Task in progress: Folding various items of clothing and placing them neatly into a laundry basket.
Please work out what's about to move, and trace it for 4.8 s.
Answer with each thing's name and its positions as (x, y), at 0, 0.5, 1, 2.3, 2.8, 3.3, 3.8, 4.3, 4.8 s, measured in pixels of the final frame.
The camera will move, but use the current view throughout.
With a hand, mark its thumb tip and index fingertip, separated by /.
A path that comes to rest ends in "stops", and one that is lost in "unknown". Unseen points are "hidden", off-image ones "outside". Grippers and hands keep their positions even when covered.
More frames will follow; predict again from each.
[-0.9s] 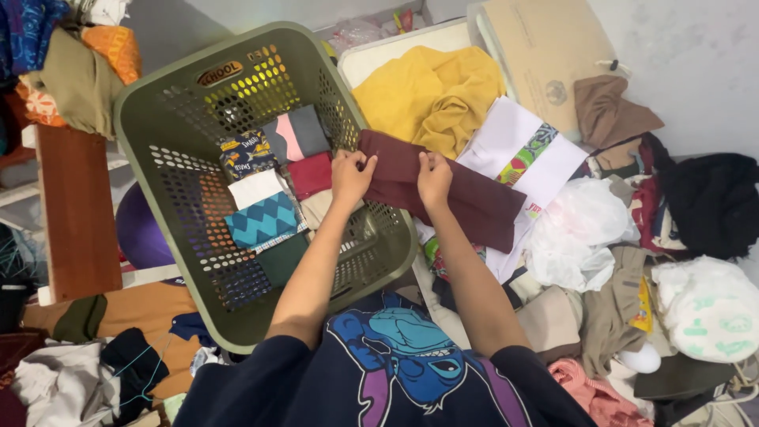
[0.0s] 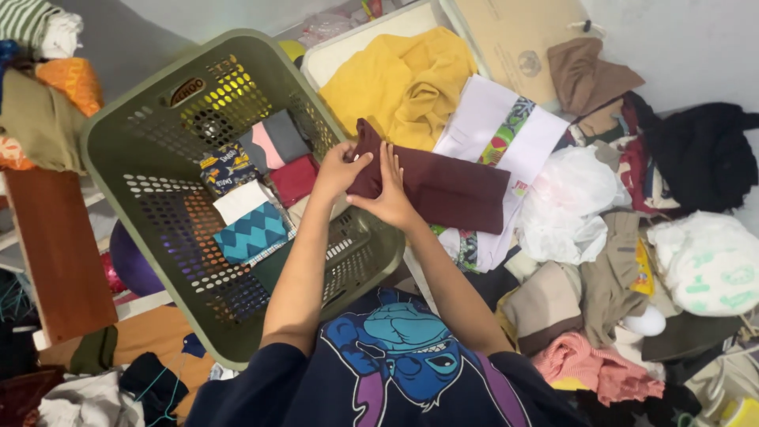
maroon garment: (432, 187) (465, 193) (466, 196) (443, 189) (442, 190) (452, 190) (457, 190) (474, 197) (482, 207)
left hand: (370, 155)/(365, 152) (438, 162)/(428, 151) (466, 209)/(469, 188) (415, 152)/(424, 149) (427, 168)/(423, 153) (428, 219)/(436, 168) (438, 218)/(432, 168) (462, 197)/(452, 182) (497, 248)/(494, 204)
right hand: (348, 197)/(388, 141) (393, 202)/(415, 171) (465, 205)/(450, 191) (474, 160)/(479, 156) (477, 164)/(475, 158) (432, 182)/(439, 158) (461, 189)/(475, 168) (474, 186)/(463, 172) (507, 213)/(495, 206)

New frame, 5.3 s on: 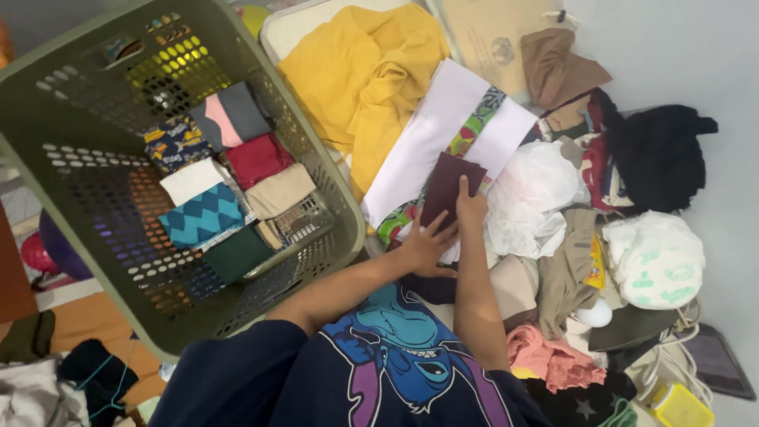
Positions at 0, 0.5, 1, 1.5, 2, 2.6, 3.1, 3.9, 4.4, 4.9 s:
maroon garment: (451, 193) (465, 191) (350, 220) (221, 219) (206, 230) (241, 242) (232, 244) (221, 243) (223, 242) (229, 242)
left hand: (455, 276)/(460, 230) (440, 207)/(441, 199) (335, 196)/(345, 189) (187, 220)/(196, 206) (71, 297)/(82, 284) (133, 292)/(143, 291) (135, 289)/(146, 290) stops
right hand: (464, 175)/(473, 188) (496, 181)/(489, 180) (363, 190)/(361, 188) (252, 202)/(235, 200) (215, 215)/(213, 212) (245, 230)/(245, 228) (232, 225)/(239, 206) (224, 262)/(202, 250) (225, 263)/(203, 254) (230, 263)/(207, 254)

